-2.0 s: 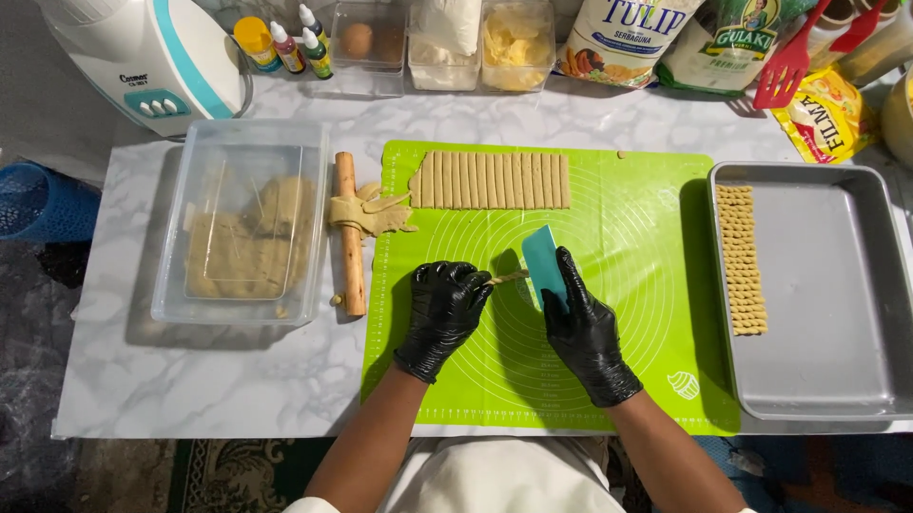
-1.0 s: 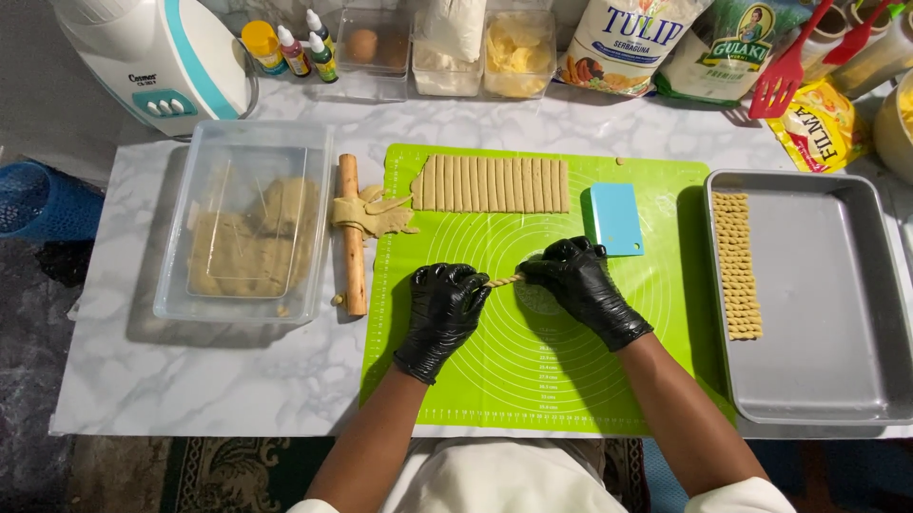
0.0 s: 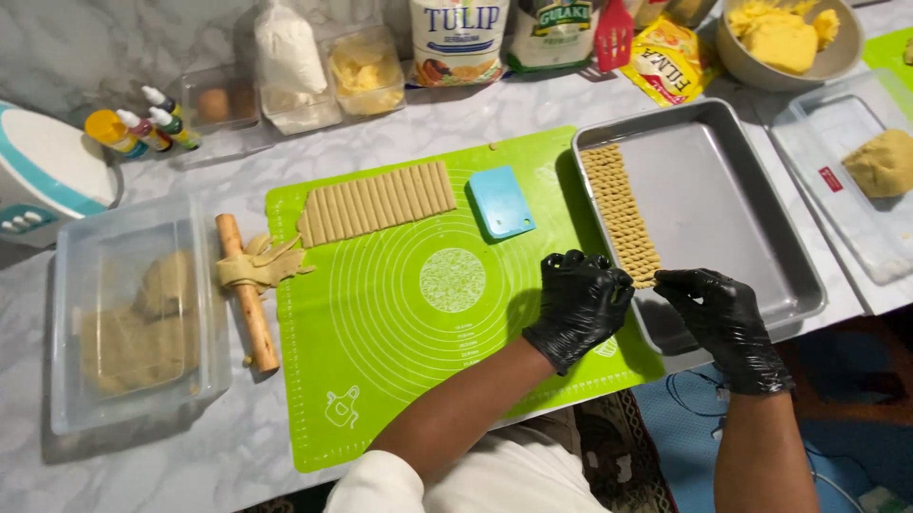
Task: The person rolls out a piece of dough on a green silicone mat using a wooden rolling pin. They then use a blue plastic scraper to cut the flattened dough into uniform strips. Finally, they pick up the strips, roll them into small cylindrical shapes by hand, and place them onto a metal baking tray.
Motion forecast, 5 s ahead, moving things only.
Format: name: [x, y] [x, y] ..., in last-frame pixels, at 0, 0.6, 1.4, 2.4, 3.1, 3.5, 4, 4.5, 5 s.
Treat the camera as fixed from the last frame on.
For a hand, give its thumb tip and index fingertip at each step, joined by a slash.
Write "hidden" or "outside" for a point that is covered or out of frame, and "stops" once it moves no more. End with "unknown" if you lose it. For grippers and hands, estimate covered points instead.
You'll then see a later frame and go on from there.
dough strip: [448, 185] [448, 185] [448, 185] [451, 187] [399, 278] hidden hidden hidden hidden
left hand: [626, 286]/[621, 288] [681, 285]/[673, 281] [623, 294]/[614, 286] [361, 269]/[346, 256] [395, 285]/[391, 273] [401, 307]/[392, 264] [399, 325]/[401, 279] [414, 330]/[404, 278] [368, 338]/[396, 296]
right hand: [661, 293]/[656, 279] [678, 289]/[681, 272] [668, 283]/[670, 264] [442, 175]/[444, 169] [415, 269]/[414, 260] [410, 296]/[393, 267] [425, 318]/[404, 282] [420, 317]/[402, 281] [421, 328]/[406, 293]

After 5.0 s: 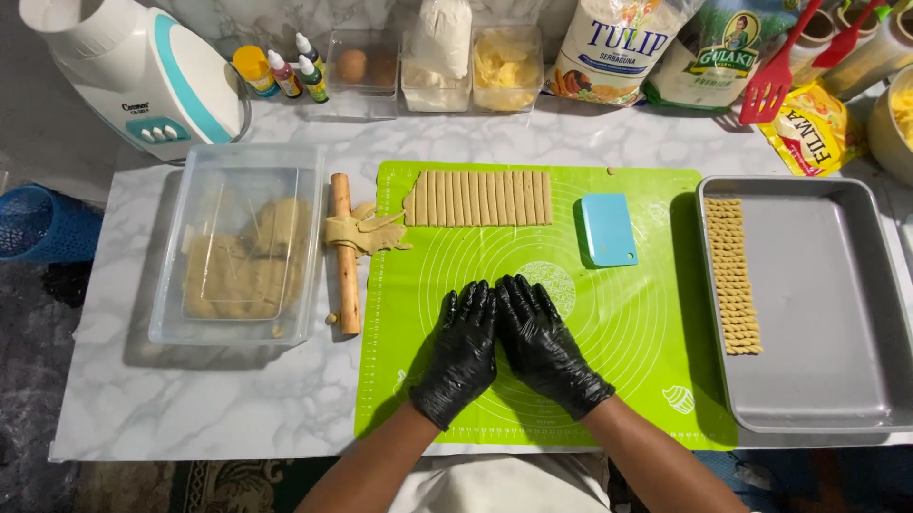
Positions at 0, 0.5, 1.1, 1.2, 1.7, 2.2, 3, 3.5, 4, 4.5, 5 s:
left hand: [453, 333]/[493, 299] [461, 322]/[484, 309] [485, 329]/[496, 289] [485, 321]/[496, 275] [486, 324]/[503, 279] [491, 338]/[505, 305] [484, 324]/[505, 281] [487, 328]/[512, 296] [502, 335]/[512, 285] [483, 346]/[509, 301] [469, 347]/[486, 293]
right hand: [501, 335]/[496, 297] [511, 348]/[496, 313] [498, 342]/[494, 294] [497, 332]/[493, 283] [501, 331]/[499, 283] [508, 356]/[509, 308] [498, 335]/[505, 286] [500, 353]/[511, 294] [502, 340]/[511, 281] [503, 359]/[517, 299] [521, 363]/[543, 303]

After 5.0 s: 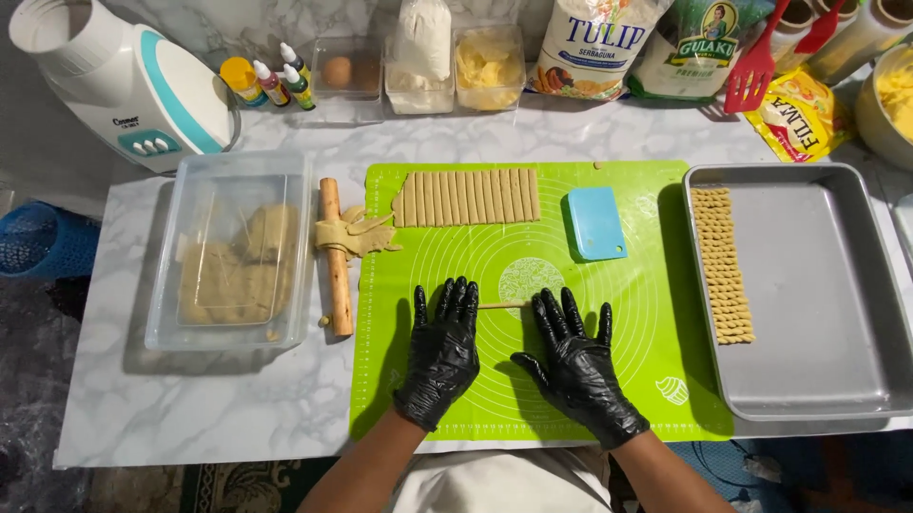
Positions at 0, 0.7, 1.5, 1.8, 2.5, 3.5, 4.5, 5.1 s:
left hand: [461, 341]/[476, 286] [489, 352]/[464, 307] [491, 395]/[523, 349] [497, 349]/[502, 324] [473, 308]/[470, 298] [501, 302]/[509, 290] [491, 293]/[488, 281] [491, 297]/[489, 285]
right hand: [513, 355]/[532, 295] [525, 337]/[533, 278] [515, 324]/[500, 251] [523, 283]/[495, 255] [523, 291]/[522, 289] [515, 289]/[511, 271] [511, 299]/[512, 285] [512, 300]/[512, 288]

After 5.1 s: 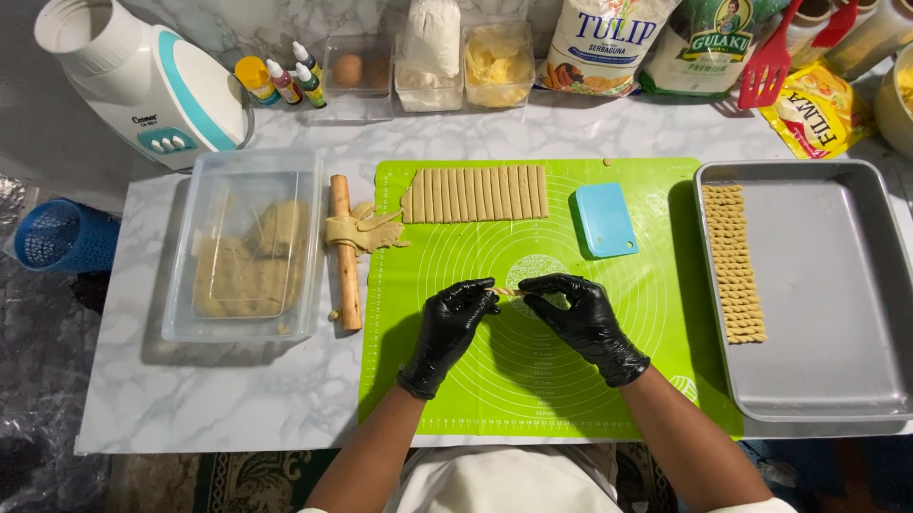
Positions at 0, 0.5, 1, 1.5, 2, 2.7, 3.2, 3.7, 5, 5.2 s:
blue plastic scraper: [606, 219] [606, 219] [606, 219] [606, 219] [603, 216] [537, 268] [567, 233] stops
dough strip: [505, 292] [499, 293] [488, 285] [489, 286] [499, 283] [495, 285] [493, 287] [494, 289] [615, 323] [667, 333]
small dough scrap: hidden hidden hidden hidden [526, 277] [595, 218] stops
left hand: [498, 296]/[496, 283] [487, 290]/[487, 285] [478, 286]/[475, 287] [479, 290]/[473, 295] [477, 297]/[478, 290] [477, 301]/[479, 290] [478, 301]/[480, 292] [483, 295]/[483, 290] [597, 327]/[592, 326] [640, 339]/[636, 335]
right hand: [518, 298]/[519, 286] [520, 293]/[514, 288] [511, 279]/[507, 284] [523, 287]/[519, 281] [581, 236]/[611, 212] [537, 296]/[553, 260] [572, 257]/[591, 214] [514, 285]/[511, 284] [645, 331]/[642, 316] [682, 338]/[680, 330]

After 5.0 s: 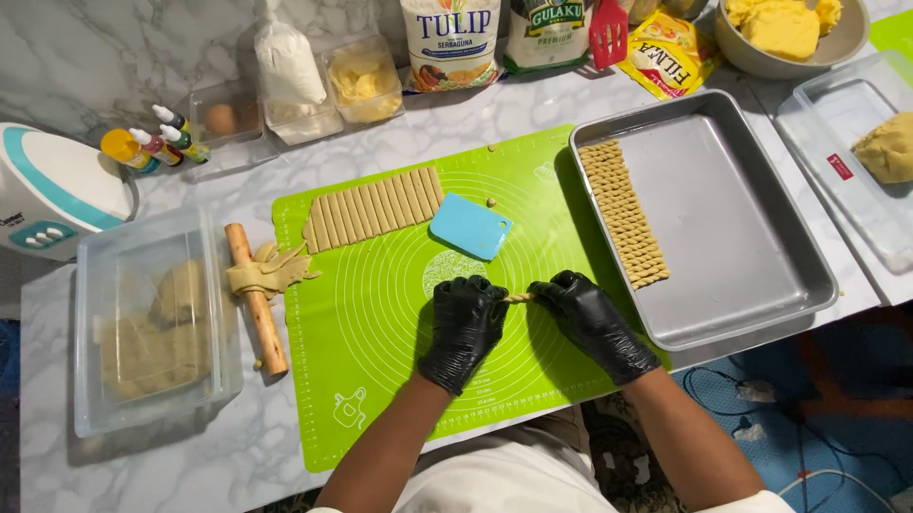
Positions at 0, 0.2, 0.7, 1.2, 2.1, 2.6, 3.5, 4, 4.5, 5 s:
blue plastic scraper: [471, 227] [471, 227] [471, 227] [471, 227] [471, 227] [471, 227] [447, 231] [482, 186] stops
dough strip: [518, 298] [564, 295] [685, 284] [662, 273] [661, 273] [639, 282] stops
dough strip: [437, 188] [437, 188] [437, 188] [437, 188] [437, 188] [437, 188] [437, 188] [437, 188] [435, 195] [390, 262]
left hand: [507, 306]/[502, 306] [549, 307]/[544, 304] [687, 289]/[680, 288] [676, 275]/[670, 274] [661, 280]/[654, 277] [511, 309]/[508, 303] [355, 278]/[343, 267] [359, 282]/[343, 270] [364, 285]/[348, 272] [404, 290]/[374, 257]
right hand: [552, 297]/[545, 285] [581, 295]/[576, 288] [693, 294]/[691, 279] [666, 294]/[662, 280] [667, 283]/[664, 268] [666, 282]/[665, 270] [452, 243]/[458, 187] [500, 179]/[510, 138] [431, 180]/[429, 172] [401, 247]/[397, 234]

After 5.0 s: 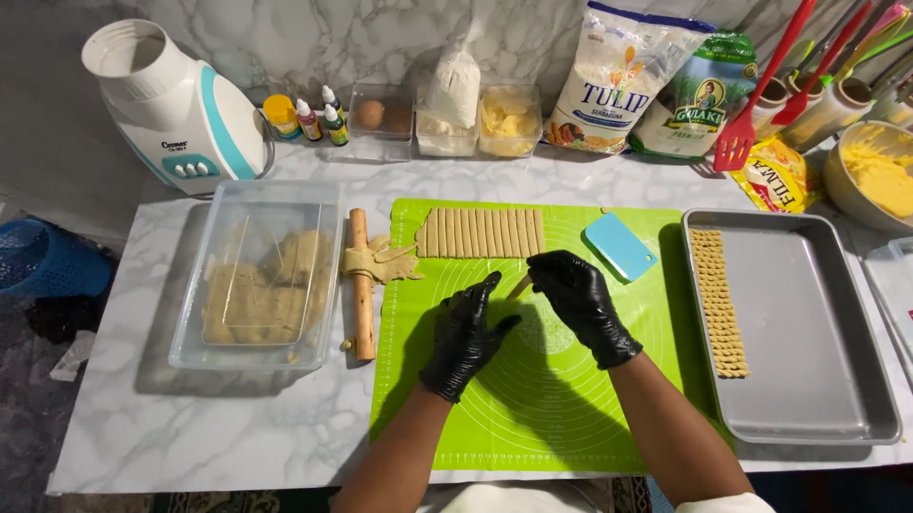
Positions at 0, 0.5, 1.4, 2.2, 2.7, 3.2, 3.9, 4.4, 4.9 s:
dough strip: [521, 286] hidden hidden hidden hidden [547, 338] [508, 334] [517, 348] [517, 339]
left hand: [515, 316]/[499, 277] [490, 338]/[492, 292] [490, 350]/[499, 307] [488, 389]/[505, 346] [487, 383]/[507, 342] [497, 386]/[510, 338] [489, 360]/[502, 319] [485, 385]/[502, 341] [480, 362]/[493, 322]
right hand: [527, 275]/[528, 263] [516, 321]/[510, 293] [509, 348]/[502, 310] [521, 380]/[507, 344] [509, 391]/[508, 342] [503, 390]/[498, 340] [505, 372]/[508, 316] [518, 401]/[528, 339] [522, 379]/[541, 321]

